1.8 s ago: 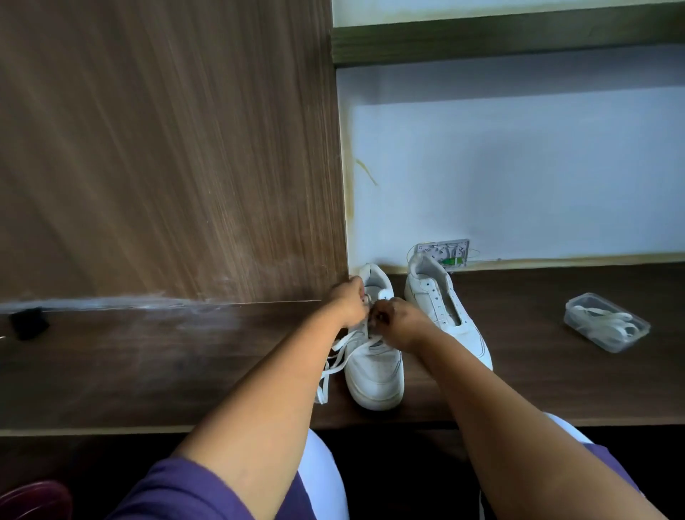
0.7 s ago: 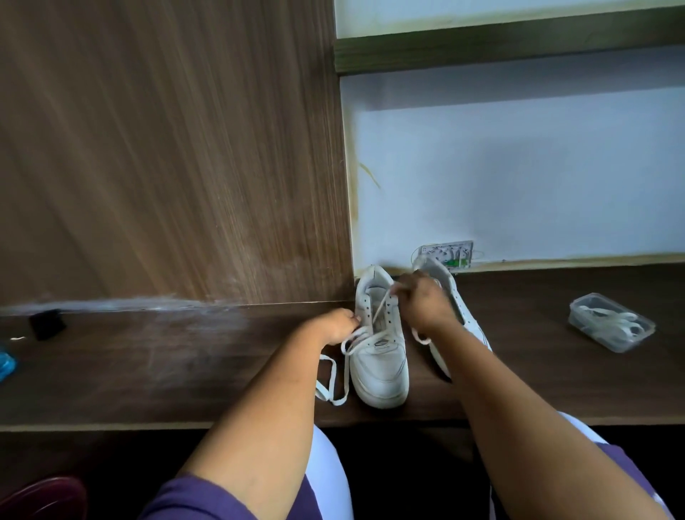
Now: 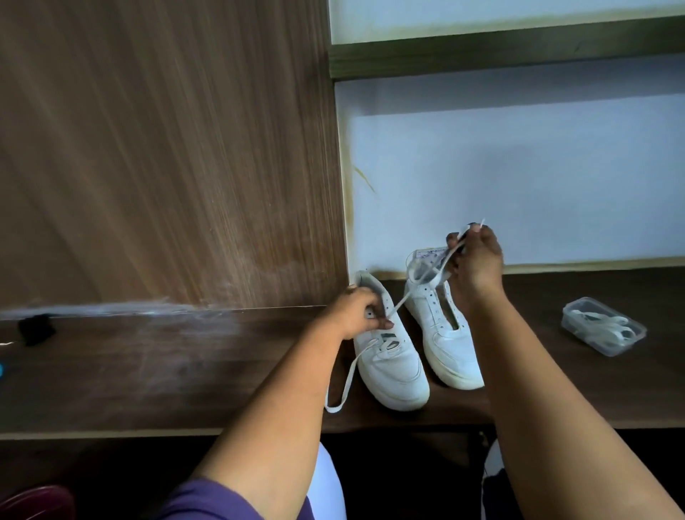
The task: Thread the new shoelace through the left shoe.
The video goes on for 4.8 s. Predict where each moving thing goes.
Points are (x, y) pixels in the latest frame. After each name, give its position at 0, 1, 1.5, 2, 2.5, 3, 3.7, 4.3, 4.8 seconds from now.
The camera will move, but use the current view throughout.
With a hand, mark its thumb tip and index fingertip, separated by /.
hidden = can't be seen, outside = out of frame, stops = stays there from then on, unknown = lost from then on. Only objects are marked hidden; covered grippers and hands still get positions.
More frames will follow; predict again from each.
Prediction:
white sneaker with lace: (386, 348) (392, 347) (396, 346) (396, 346) (396, 346) (396, 346) (396, 346) (403, 350) (387, 358)
white shoelace: (401, 303) (394, 332) (372, 349) (342, 345) (381, 267) (378, 303) (404, 330) (413, 329) (416, 350)
left hand: (389, 324)/(382, 313) (373, 351)/(354, 338) (367, 383)/(351, 375) (362, 305)/(373, 307) (355, 268)/(357, 281) (367, 278)/(367, 294) (398, 289)/(396, 305) (388, 323)/(392, 318) (378, 328)/(388, 326)
right hand: (477, 228)/(468, 234) (406, 269)/(394, 280) (370, 262)/(363, 242) (376, 313)/(360, 286) (411, 261)/(408, 270) (397, 296)/(400, 272) (400, 311)/(383, 297) (410, 309)/(416, 315) (402, 313)/(412, 323)

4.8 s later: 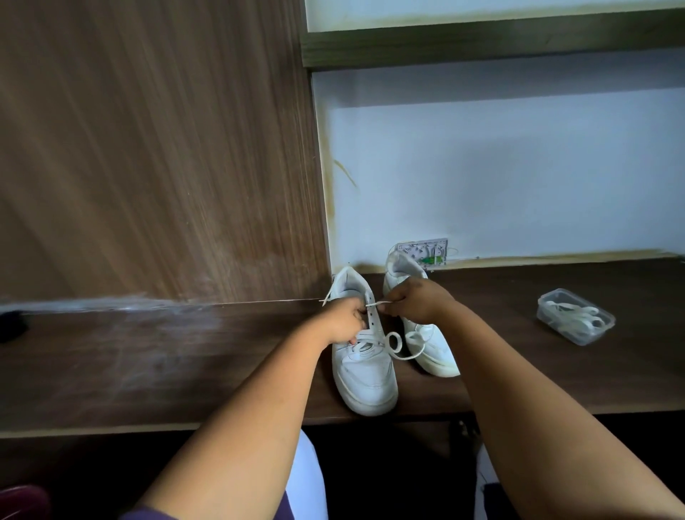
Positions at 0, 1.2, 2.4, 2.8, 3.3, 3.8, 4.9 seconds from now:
white shoelace: (392, 341) (398, 355) (404, 361) (396, 368) (312, 290) (359, 338) (341, 328)
left hand: (356, 320)/(366, 318) (358, 326)/(365, 320) (367, 321)/(370, 314) (351, 314)/(352, 319) (247, 259)/(253, 245) (367, 329)/(357, 330) (330, 306)/(334, 299)
right hand: (379, 305)/(389, 315) (384, 320)/(383, 321) (370, 298)/(378, 311) (362, 298)/(378, 310) (368, 302)/(378, 305) stops

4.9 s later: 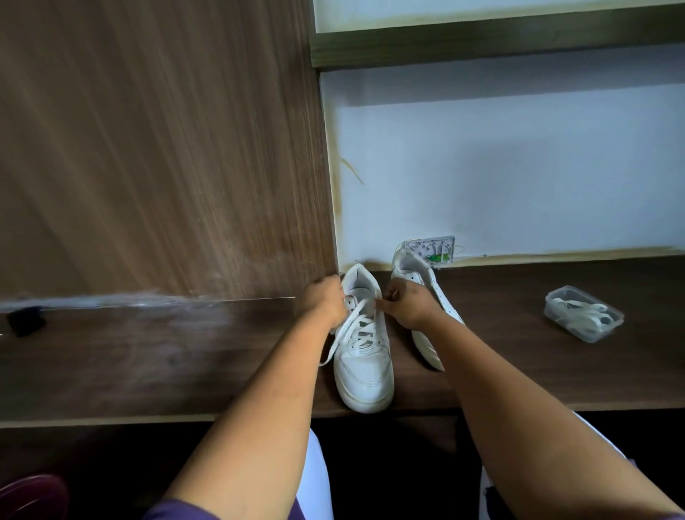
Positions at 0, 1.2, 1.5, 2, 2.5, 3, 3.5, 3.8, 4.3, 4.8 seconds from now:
white shoelace: (349, 324) (363, 337) (364, 336) (363, 340) (351, 321) (364, 341) stops
left hand: (338, 301)/(341, 295) (363, 322)/(366, 316) (368, 321)/(366, 316) (365, 322)/(365, 320) (324, 283)/(324, 279) (364, 325)/(369, 309) (364, 321)/(366, 313) (363, 317)/(373, 318) (366, 305)/(367, 309) (356, 315)/(367, 312)
right hand: (375, 302)/(384, 302) (375, 329)/(379, 319) (379, 332)/(387, 331) (364, 325)/(382, 331) (370, 327)/(390, 332) (374, 330)/(388, 332) (386, 329)/(395, 335) (371, 317)/(381, 323) (385, 327)/(382, 321) (370, 328)/(365, 324)

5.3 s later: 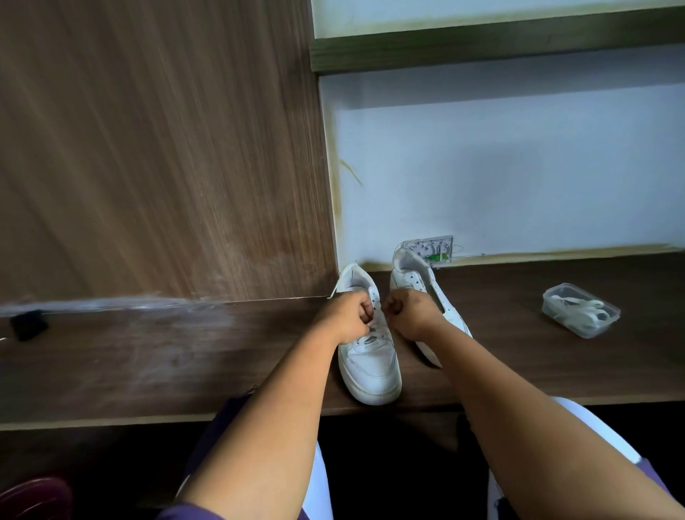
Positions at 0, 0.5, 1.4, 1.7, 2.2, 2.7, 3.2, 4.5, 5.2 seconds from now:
white shoelace: (370, 336) (369, 334) (360, 311) (348, 299) (349, 251) (385, 322) (404, 335) (355, 331) (393, 337)
left hand: (365, 330)/(371, 317) (367, 317)/(369, 307) (360, 296)/(353, 305) (346, 274)/(346, 270) (289, 252)/(285, 245) (340, 264)/(349, 262) (340, 280)/(344, 279) (344, 327)/(330, 351) (349, 321)/(346, 319)
right hand: (392, 316)/(383, 313) (377, 318)/(383, 309) (381, 303)/(379, 291) (369, 312)/(359, 291) (407, 242)/(408, 255) (398, 268)/(398, 263) (426, 231)/(421, 241) (369, 309)/(365, 311) (368, 299)/(367, 302)

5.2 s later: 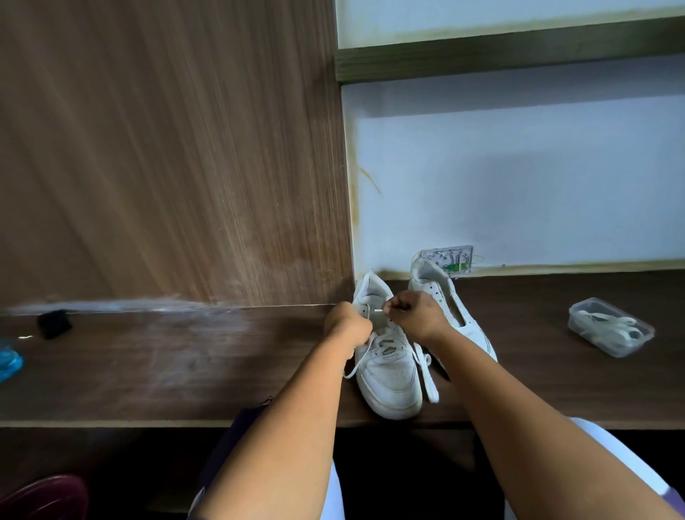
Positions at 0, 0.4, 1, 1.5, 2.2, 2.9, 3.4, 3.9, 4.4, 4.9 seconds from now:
white shoelace: (412, 350) (370, 344) (368, 341) (338, 332) (358, 330) (342, 343) (349, 352) (388, 275) (421, 307) (396, 325)
left hand: (366, 331)/(363, 329) (366, 332)/(366, 328) (362, 327)/(369, 325) (267, 260)/(273, 265) (357, 311)/(358, 318) (299, 323)/(290, 329) (362, 292)/(362, 292) (360, 273)/(363, 290) (389, 274)/(398, 296) (375, 274)/(377, 291)
right hand: (387, 309)/(385, 312) (385, 321)/(377, 324) (376, 319)/(371, 326) (379, 334)/(380, 329) (377, 326)/(381, 326) (383, 329)/(378, 328) (368, 346)/(366, 334) (432, 246)/(437, 262) (519, 196)/(504, 198) (402, 280)/(391, 294)

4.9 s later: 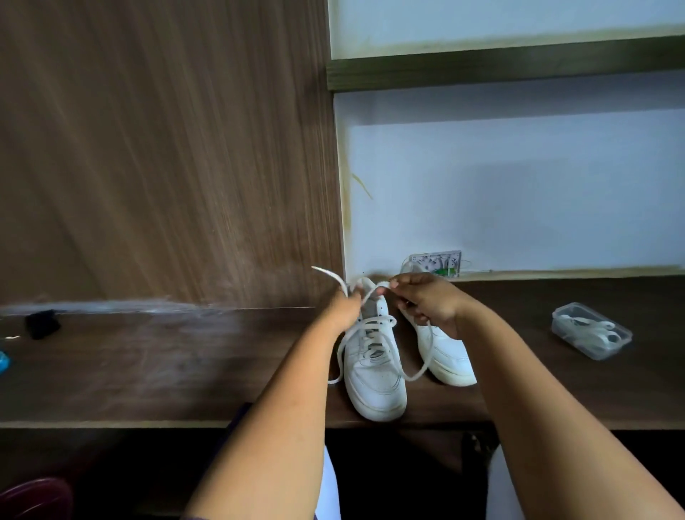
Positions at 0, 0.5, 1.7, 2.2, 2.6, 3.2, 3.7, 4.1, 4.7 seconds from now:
white shoelace: (383, 327) (405, 357) (347, 347) (376, 350) (383, 350) (388, 350) stops
left hand: (364, 277)/(367, 294) (374, 326)/(374, 300) (332, 271)/(347, 276) (360, 316)/(367, 321) (368, 319)/(376, 322) (370, 318)/(377, 318) (369, 322)/(383, 317) (366, 319)/(380, 305) (371, 319)/(377, 292)
right hand: (389, 283)/(378, 297) (422, 259)/(407, 264) (359, 379)/(359, 385) (370, 314)/(388, 318) (390, 312)/(389, 323) (391, 314)/(388, 323) stops

